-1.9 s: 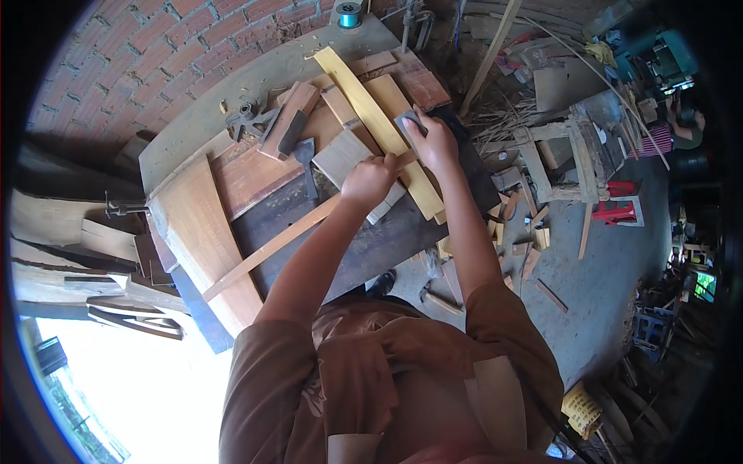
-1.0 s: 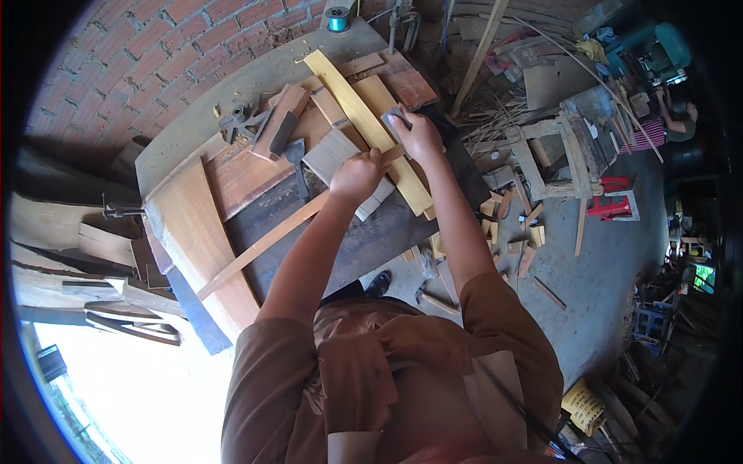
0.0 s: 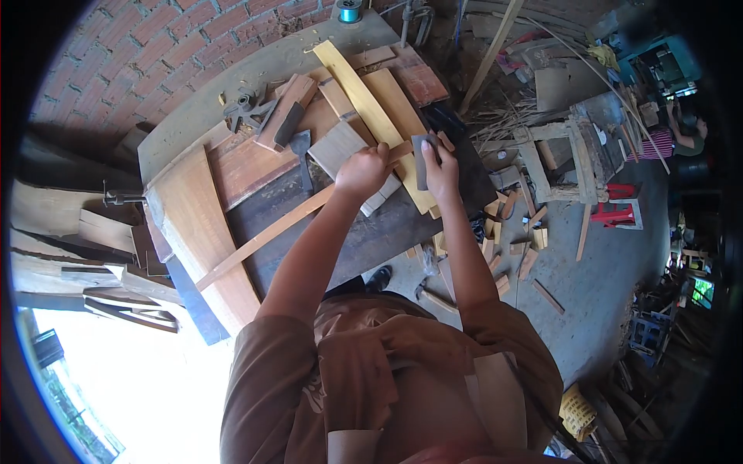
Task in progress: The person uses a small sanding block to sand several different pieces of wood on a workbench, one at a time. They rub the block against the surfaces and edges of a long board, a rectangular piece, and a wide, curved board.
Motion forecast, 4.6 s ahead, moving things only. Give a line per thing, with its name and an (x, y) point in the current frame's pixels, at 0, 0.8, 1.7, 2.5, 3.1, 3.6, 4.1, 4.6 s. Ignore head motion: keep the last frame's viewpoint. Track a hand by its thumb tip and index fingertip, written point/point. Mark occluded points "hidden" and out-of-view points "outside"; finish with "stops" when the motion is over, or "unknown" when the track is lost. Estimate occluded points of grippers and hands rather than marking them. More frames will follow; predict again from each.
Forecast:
small gray sanding block: (424, 159) (423, 164) (425, 145) (425, 135) (425, 134) (421, 145) (424, 151) (418, 129)
right hand: (422, 140)/(426, 129) (423, 143)/(431, 134) (431, 130)/(434, 123) (430, 126)/(436, 119) (430, 124)/(433, 117) (425, 131)/(426, 125) (427, 135)/(427, 123) (424, 114)/(421, 106)

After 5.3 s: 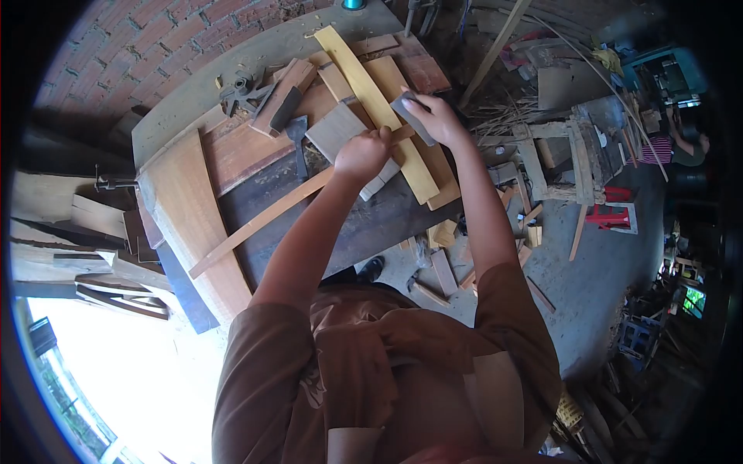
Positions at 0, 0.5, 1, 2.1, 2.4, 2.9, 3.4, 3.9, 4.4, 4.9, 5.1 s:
small gray sanding block: (412, 117) (401, 112) (404, 114) (406, 115) (419, 119) (406, 116) (420, 123) (432, 130) (453, 214) (460, 245) (470, 253)
left hand: (391, 149)/(380, 142) (394, 149)/(381, 141) (394, 151)/(379, 144) (396, 149)/(382, 139) (396, 151)/(382, 140) (396, 149)/(383, 137) (396, 151)/(382, 141) (395, 151)/(383, 140) (394, 151)/(378, 142) (403, 176)/(390, 142) (399, 185)/(387, 142)
right hand: (405, 104)/(402, 89) (384, 108)/(382, 98) (389, 113)/(386, 104) (389, 113)/(391, 109) (399, 116)/(397, 111) (388, 114)/(383, 105) (406, 120)/(399, 110) (419, 121)/(416, 113) (452, 203)/(447, 194) (459, 235)/(459, 222) (470, 242)/(470, 229)

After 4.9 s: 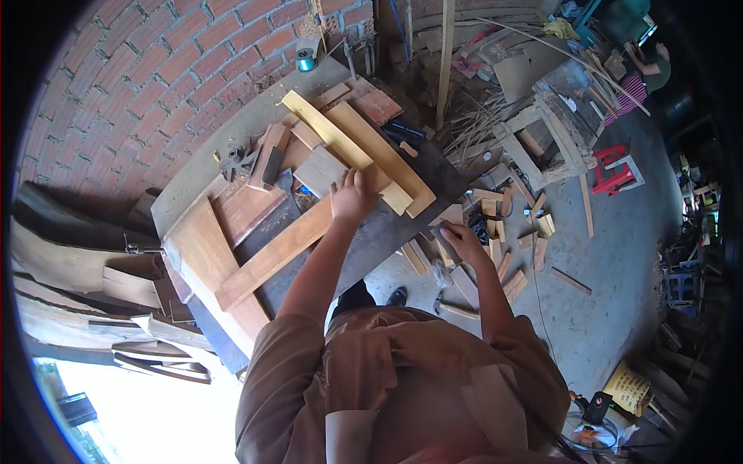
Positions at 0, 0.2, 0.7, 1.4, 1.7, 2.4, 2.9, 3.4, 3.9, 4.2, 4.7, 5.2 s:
long brown wooden board: (305, 230) (307, 234) (302, 237) hidden hidden hidden (308, 237) (307, 235) (303, 236) (303, 236) (296, 245) (282, 249)
small gray sanding block: (447, 241) (459, 246) (434, 207) (386, 174) (378, 166) (378, 166) (406, 230) (418, 237) (457, 231) (444, 195) (428, 178) (431, 175)
right hand: (442, 232)/(440, 221) (454, 235)/(453, 225) (432, 195)/(434, 183) (382, 176)/(386, 159) (377, 170)/(379, 153) (375, 170)/(378, 151) (404, 231)/(407, 212) (417, 235)/(422, 214) (450, 227)/(458, 205) (437, 191)/(444, 170) (425, 178)/(429, 161) (430, 176)/(433, 161)

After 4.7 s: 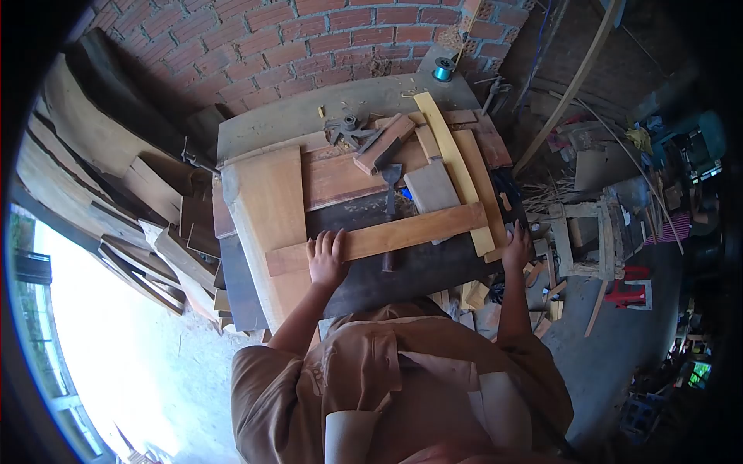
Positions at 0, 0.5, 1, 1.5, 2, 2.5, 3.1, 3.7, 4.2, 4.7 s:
long brown wooden board: (378, 239) (364, 237) (323, 164) (346, 191) (375, 203) (407, 227) (390, 239) (396, 240) (398, 215) (388, 196)
small gray sanding block: (511, 234) (514, 232) (512, 232) (511, 232) (513, 231) (516, 217) (480, 197) (483, 197) (487, 187) (477, 185)
left hand: (348, 260)/(341, 230) (336, 267)/(322, 242) (331, 206)/(321, 204) (337, 234)/(342, 225) (346, 245)/(356, 234) (360, 242)/(355, 234) (308, 284)/(285, 236) (308, 285)/(295, 258) (283, 259)/(271, 225) (267, 221)/(223, 163)
right hand: (509, 233)/(518, 220) (512, 233)/(521, 222) (511, 233)/(521, 222) (513, 231)/(521, 222) (512, 232)/(523, 223) (511, 216)/(532, 207) (476, 199)/(492, 184) (478, 200)/(492, 185) (480, 189)/(496, 177) (472, 186)/(486, 177)

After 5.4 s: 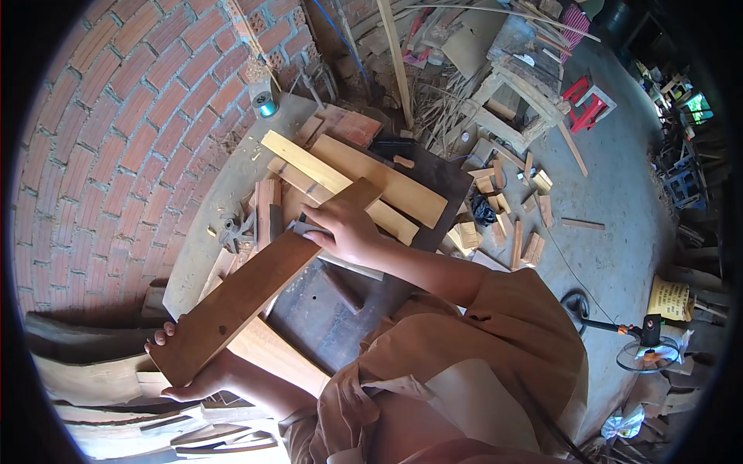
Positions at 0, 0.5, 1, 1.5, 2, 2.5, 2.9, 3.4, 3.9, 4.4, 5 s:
long brown wooden board: (279, 266) (284, 263) (278, 262) (258, 276) (260, 282) (263, 283) (260, 286) (256, 288) (247, 304) (247, 317) (253, 306)
small gray sanding block: (311, 230) (323, 217) (333, 208) (349, 186) (362, 175) (332, 199) (334, 193) (291, 224) (345, 184) (348, 183) (303, 217)
left hand: (163, 394)/(150, 339) (171, 388)/(161, 337) (167, 379)/(158, 332) (163, 381)/(155, 331) (175, 388)/(166, 342) (178, 386)/(167, 341) (176, 384)/(165, 339) (176, 382)/(164, 340) (181, 384)/(165, 343) (190, 391)/(172, 352) (188, 390)/(170, 347)
right hand: (310, 235)/(306, 210) (321, 223)/(319, 206) (330, 215)/(331, 193) (344, 192)/(346, 177) (358, 180)/(361, 170) (332, 206)/(330, 183) (332, 200)/(332, 177) (289, 231)/(285, 201) (341, 194)/(345, 172) (342, 194)/(347, 176) (304, 226)/(301, 199)

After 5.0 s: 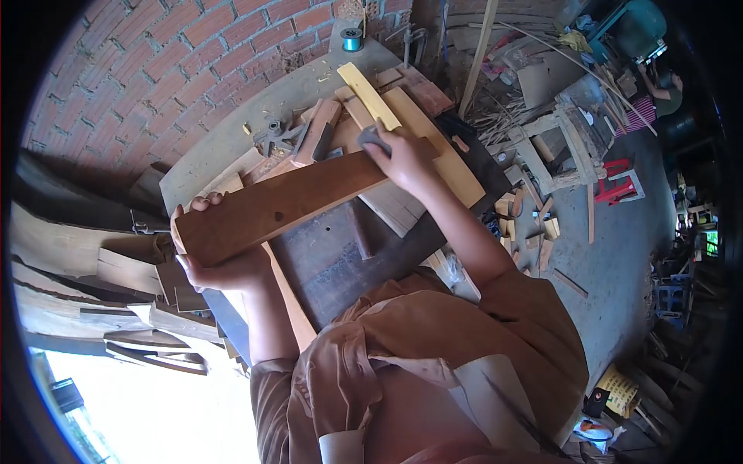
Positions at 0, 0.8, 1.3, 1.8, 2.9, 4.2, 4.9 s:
long brown wooden board: (308, 190) (332, 179) (338, 178) (329, 186) (337, 192) (332, 185) (346, 200)
small gray sanding block: (373, 140) (433, 145) (434, 143) (430, 141) (383, 161) (450, 152) (479, 155)
left hand: (178, 259)/(180, 200) (175, 256)/(180, 199) (176, 259)/(181, 202) (179, 269)/(187, 213) (189, 283)/(201, 230) (173, 259)/(183, 230) (181, 266)/(207, 257)
right hand: (370, 149)/(378, 124) (429, 148)/(437, 143) (431, 145)/(442, 133) (426, 140)/(433, 139) (382, 171)/(389, 134) (443, 153)/(459, 137) (475, 150)/(486, 138)

